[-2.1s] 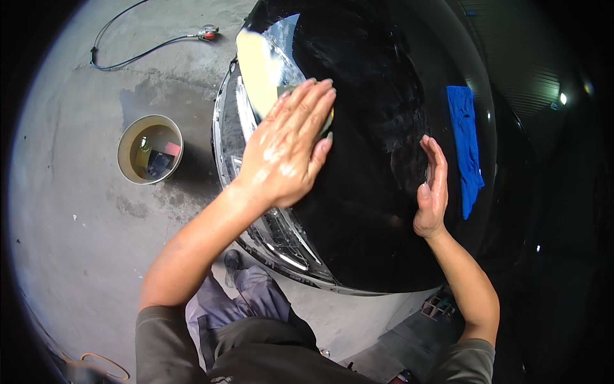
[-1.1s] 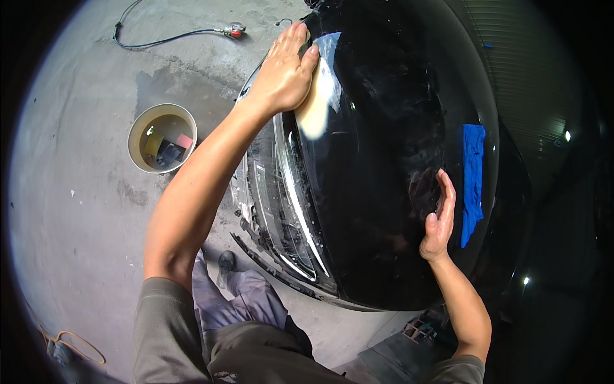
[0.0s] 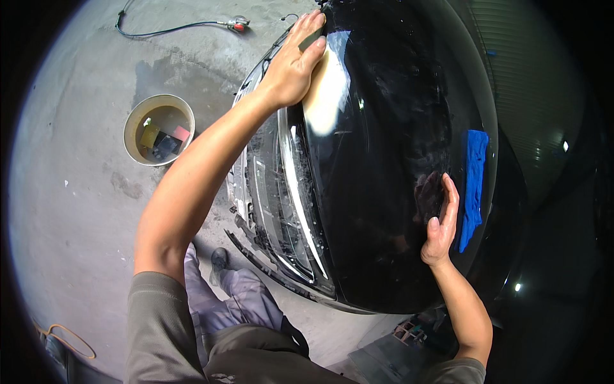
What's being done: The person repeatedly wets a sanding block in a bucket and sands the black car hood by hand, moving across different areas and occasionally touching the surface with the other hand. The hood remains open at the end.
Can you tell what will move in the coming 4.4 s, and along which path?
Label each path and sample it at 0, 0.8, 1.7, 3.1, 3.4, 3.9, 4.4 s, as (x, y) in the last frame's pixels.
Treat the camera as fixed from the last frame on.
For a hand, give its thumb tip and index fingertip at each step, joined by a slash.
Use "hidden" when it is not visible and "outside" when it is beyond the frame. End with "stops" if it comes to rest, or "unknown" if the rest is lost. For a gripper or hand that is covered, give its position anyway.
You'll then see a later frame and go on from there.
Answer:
yellow sanding block wrapped in gray sandpaper: (307, 40) (313, 94) (335, 176) (338, 113) (359, 257) (310, 223) (176, 148)
left hand: (329, 57)/(330, 26) (324, 137)/(326, 95) (342, 217)/(361, 176) (335, 148)/(345, 102) (346, 281)/(375, 257) (261, 225)/(300, 204) (118, 104)/(139, 88)
right hand: (433, 218)/(449, 177) (426, 214)/(447, 173) (420, 202)/(440, 160) (430, 209)/(448, 174) (439, 222)/(457, 197) (322, 235)/(337, 209) (178, 152)/(183, 142)

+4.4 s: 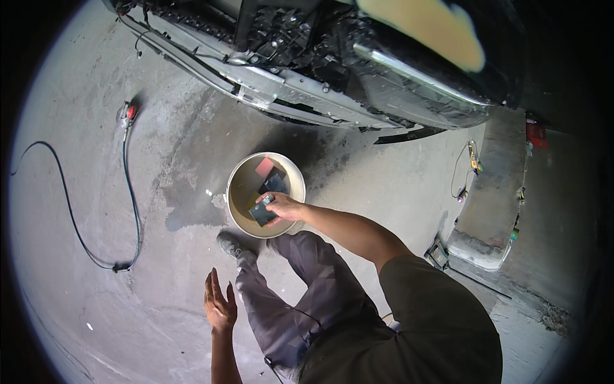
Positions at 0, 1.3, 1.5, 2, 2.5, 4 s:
yellow sanding block wrapped in gray sandpaper: (263, 211) (489, 118) (446, 82) (475, 62) (510, 60) (483, 84)
left hand: (229, 286)/(214, 269) (495, 58)/(505, 48) outside outside outside outside
right hand: (267, 209)/(257, 201) (474, 110)/(495, 100) (413, 66)/(457, 63) (462, 40)/(486, 35) (492, 43)/(508, 41) (470, 69)/(488, 77)

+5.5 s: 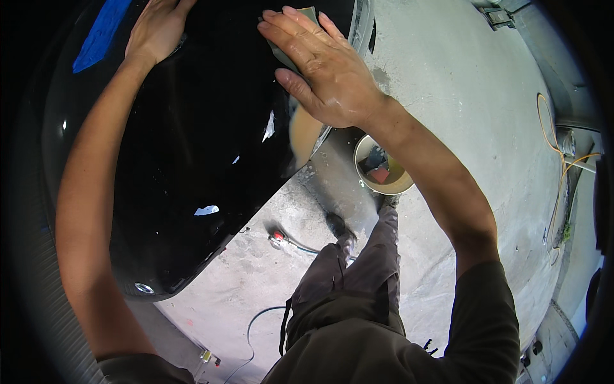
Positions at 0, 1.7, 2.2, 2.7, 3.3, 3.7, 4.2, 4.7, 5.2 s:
yellow sanding block wrapped in gray sandpaper: (294, 36) (278, 160) (295, 128) (271, 168) (276, 126) (285, 76) (289, 44) (299, 33) outside
right hand: (289, 90)/(277, 47) (266, 203)/(249, 164) (261, 175)/(259, 117) (255, 206)/(246, 159) (266, 171)/(244, 122) (265, 125)/(250, 79) (274, 91)/(261, 44) (290, 69)/(271, 26) outside

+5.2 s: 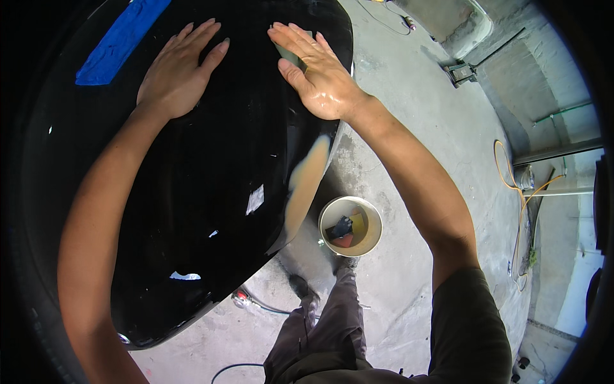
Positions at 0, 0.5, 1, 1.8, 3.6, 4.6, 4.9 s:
yellow sanding block wrapped in gray sandpaper: (295, 52) (247, 255) (326, 258) (347, 228) (259, 220) (332, 287) (384, 244)
left hand: (225, 48)/(212, 22) (191, 53)/(216, 24) (177, 173)/(159, 132) (132, 290)/(105, 260) unknown
right hand: (285, 73)/(275, 41) (227, 286)/(215, 249) (332, 266)/(319, 248) (344, 223)/(339, 224) (291, 220)/(244, 238) (351, 271)/(336, 308) (390, 220)/(389, 261)

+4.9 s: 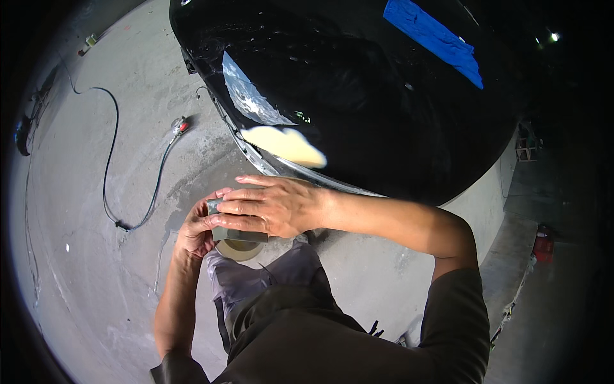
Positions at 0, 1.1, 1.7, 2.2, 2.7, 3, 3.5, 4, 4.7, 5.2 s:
yellow sanding block wrapped in gray sandpaper: (236, 221) (298, 134) (326, 147) (241, 120) (248, 127) (235, 106) (231, 102) (226, 90) (224, 91) (219, 90)
left hand: (215, 218)/(228, 191) (324, 129)/(298, 100) (318, 183)/(326, 152) (267, 123)/(245, 96) (265, 131)/(251, 99) (252, 116)/(238, 85) (244, 109)/(231, 80) (243, 107)/(233, 77) (236, 98)/(224, 72) (235, 101)/(225, 72)
right hand: (257, 228)/(222, 216) (404, 183)/(392, 160) (422, 182)/(415, 156) stops

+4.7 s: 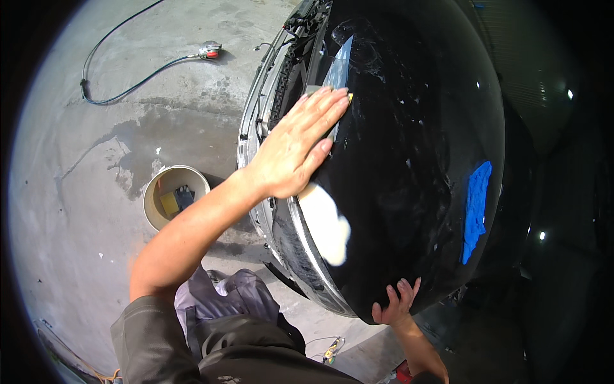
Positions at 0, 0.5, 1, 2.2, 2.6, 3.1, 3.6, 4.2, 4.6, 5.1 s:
yellow sanding block wrapped in gray sandpaper: (324, 108) (325, 104) (328, 90) (330, 108) (328, 138) (325, 192) (369, 260) (311, 102) (345, 220) (358, 256)
left hand: (330, 133)/(345, 91) (328, 136)/(349, 95) (331, 133)/(347, 92) (344, 135)/(356, 90) (340, 172)/(351, 125) (335, 231)/(360, 195) (363, 283)/(385, 257) (312, 132)/(322, 92) (365, 251)/(380, 204) (361, 281)/(374, 249)

